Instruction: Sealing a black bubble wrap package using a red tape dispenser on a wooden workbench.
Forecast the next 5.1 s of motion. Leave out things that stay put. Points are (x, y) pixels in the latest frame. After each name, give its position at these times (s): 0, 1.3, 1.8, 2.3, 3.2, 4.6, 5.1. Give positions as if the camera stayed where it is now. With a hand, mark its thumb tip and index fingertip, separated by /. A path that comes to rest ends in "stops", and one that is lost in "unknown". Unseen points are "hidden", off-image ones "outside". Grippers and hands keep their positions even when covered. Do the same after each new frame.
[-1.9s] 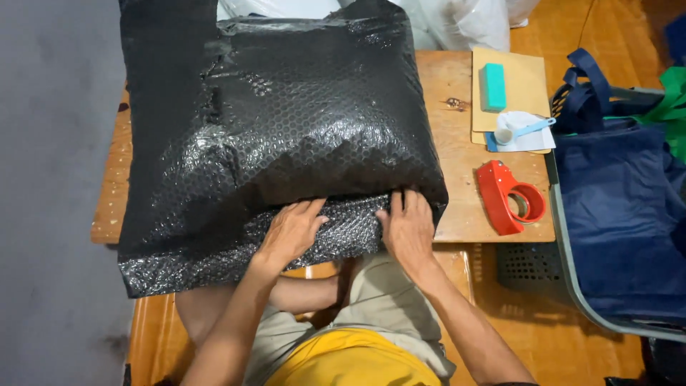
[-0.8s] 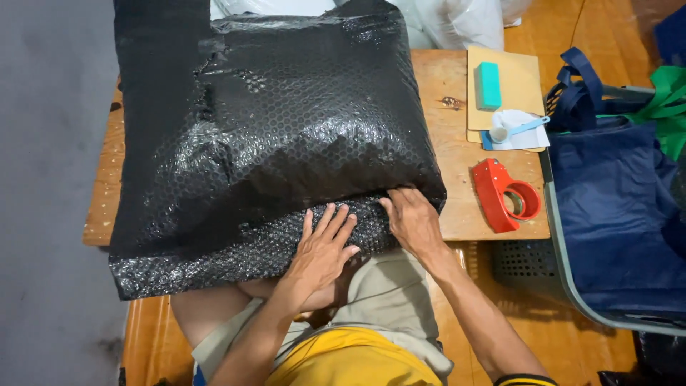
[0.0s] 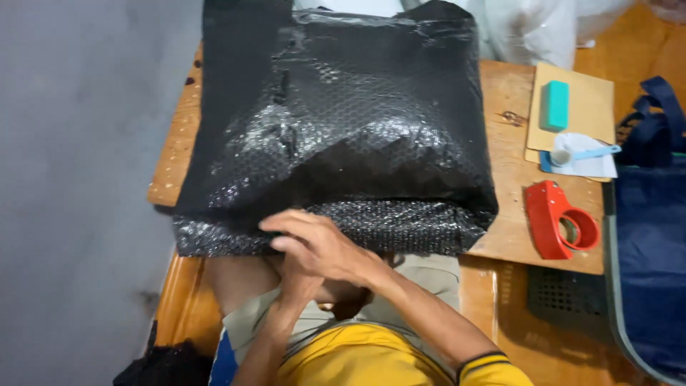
black bubble wrap package: (338, 131) (343, 135) (341, 127) (331, 127) (351, 139) stops
red tape dispenser: (558, 221) (558, 221) (558, 221) (558, 221) (499, 281) (385, 302) (388, 308)
left hand: (330, 253)/(327, 244) (200, 211)/(184, 208) (206, 210)/(183, 206) (202, 210)/(174, 207) (351, 255)/(358, 252) (364, 260)/(356, 247) (365, 265)/(355, 248)
right hand: (276, 238)/(264, 226) (258, 200)/(258, 206) (270, 204)/(269, 194) (345, 228)/(345, 210) (496, 300)/(495, 297) (376, 334)/(396, 322) (378, 340)/(385, 323)

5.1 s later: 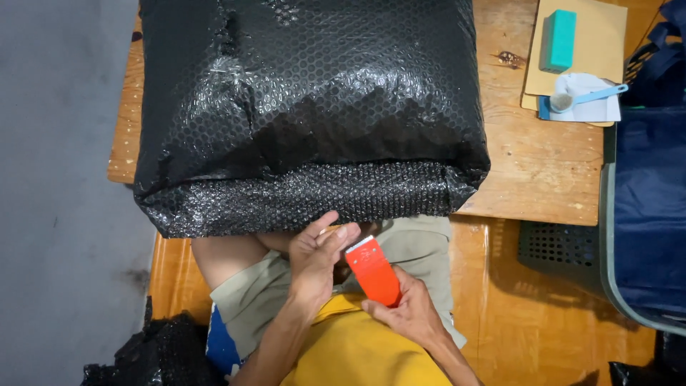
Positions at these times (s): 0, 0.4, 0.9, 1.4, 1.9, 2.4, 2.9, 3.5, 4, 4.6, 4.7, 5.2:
red tape dispenser: (374, 272) (372, 274) (372, 275) (375, 272) (370, 277) (369, 268) (383, 265) (392, 280) (524, 187) (541, 139) stops
left hand: (345, 231)/(337, 213) (346, 229)/(335, 209) (347, 229)/(336, 209) (345, 229)/(335, 208) (344, 226)/(334, 206) (353, 238)/(336, 212) (387, 248)/(387, 234) (393, 275)/(398, 262) (361, 245)/(368, 205) (329, 215)/(370, 191) (321, 211)/(371, 186) (329, 231)/(377, 194)
right hand: (363, 305)/(371, 287) (366, 305)/(373, 288) (366, 307)/(373, 290) (364, 304)/(371, 284) (365, 307)/(378, 292) (356, 294)/(376, 288) (367, 284)/(387, 283) (379, 297)/(385, 297) (506, 195)/(534, 202) (511, 160)/(543, 143) (488, 181)/(490, 170) (401, 221)/(403, 215)

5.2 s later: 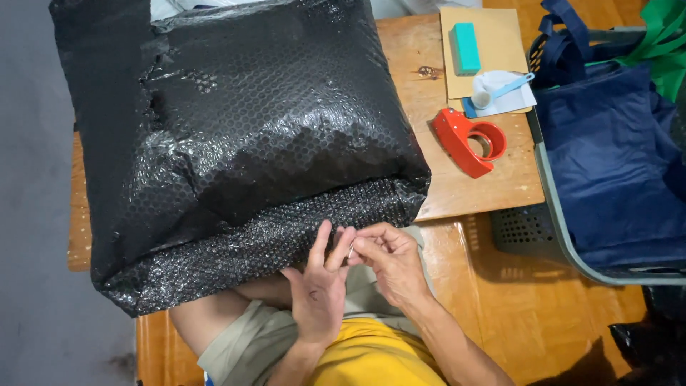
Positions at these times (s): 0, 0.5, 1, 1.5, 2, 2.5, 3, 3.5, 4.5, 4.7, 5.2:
left hand: (284, 271)/(328, 223) (331, 297)/(325, 227) (329, 284)/(312, 226) (330, 272)/(322, 239) (328, 262)/(315, 238) (312, 234)/(296, 211) (229, 231)/(220, 220) (212, 216)/(219, 233) (72, 265)/(141, 254) (83, 254)/(146, 250) (122, 228)/(181, 230)
right hand: (356, 242)/(357, 236) (364, 253)/(365, 252) (433, 233)/(436, 234) (472, 213)/(472, 219) (471, 212)/(484, 216) (386, 235)/(395, 229) (313, 223)/(314, 213) (308, 190)/(314, 198) (379, 169)/(367, 167) (377, 169)/(368, 168) (333, 220)/(338, 203)

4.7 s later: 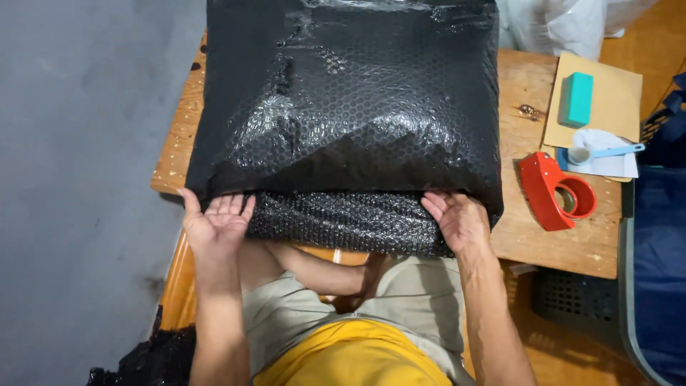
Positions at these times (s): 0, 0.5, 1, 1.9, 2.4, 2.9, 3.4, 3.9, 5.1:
left hand: (181, 182)/(219, 195) (224, 170)/(257, 188) (274, 190)/(267, 199) (231, 194)/(169, 164) (233, 186)/(190, 160) (305, 195)/(309, 189) (315, 198)/(309, 186) (324, 196)/(313, 185) (324, 224)/(293, 199)
right hand: (451, 190)/(442, 186) (402, 225)/(412, 211) (331, 218)/(320, 210) (234, 198)/(228, 187) (292, 203)/(286, 187) (319, 208)/(318, 189) (388, 199)/(388, 180) (404, 248)/(398, 227) (398, 161)/(415, 165)

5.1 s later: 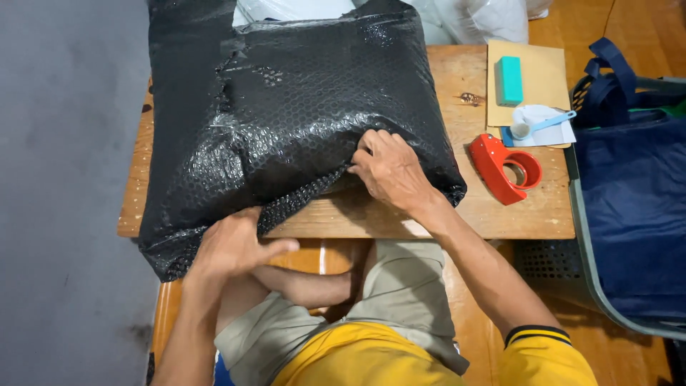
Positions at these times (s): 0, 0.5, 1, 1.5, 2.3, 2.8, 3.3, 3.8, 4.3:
left hand: (290, 238)/(258, 219) (264, 242)/(246, 209) (263, 239)/(260, 211) (264, 240)/(253, 210) (254, 249)/(258, 213) (228, 228)/(230, 218) (223, 223)/(223, 217) (220, 203)/(228, 198) (220, 205)/(223, 198)
right hand: (349, 165)/(366, 166) (350, 171)/(363, 168) (349, 172)/(362, 171) (350, 172)/(359, 171) (351, 170)/(361, 172) (352, 171)/(360, 172) (353, 174)/(359, 172) (372, 181)/(383, 186) (370, 166)/(378, 159)

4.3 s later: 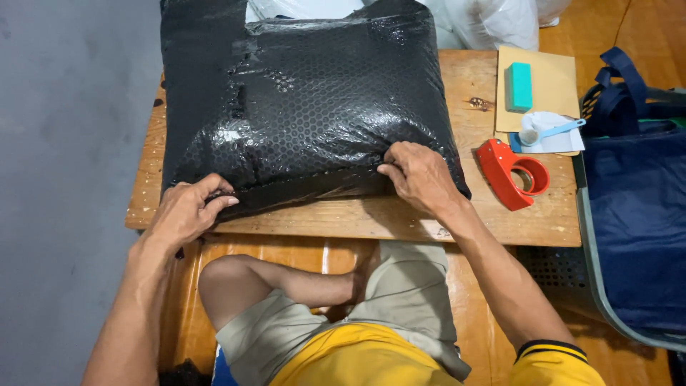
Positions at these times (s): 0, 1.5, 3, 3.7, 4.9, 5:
left hand: (230, 202)/(233, 194) (169, 225)/(164, 214) (252, 187)/(239, 182) (290, 184)/(275, 179) (361, 189)/(381, 167) (362, 188)/(383, 167)
right hand: (380, 168)/(388, 162) (381, 159)/(388, 160) (384, 157)/(389, 158) (383, 158)/(388, 160) (436, 203)/(448, 186) (449, 198)/(457, 198)

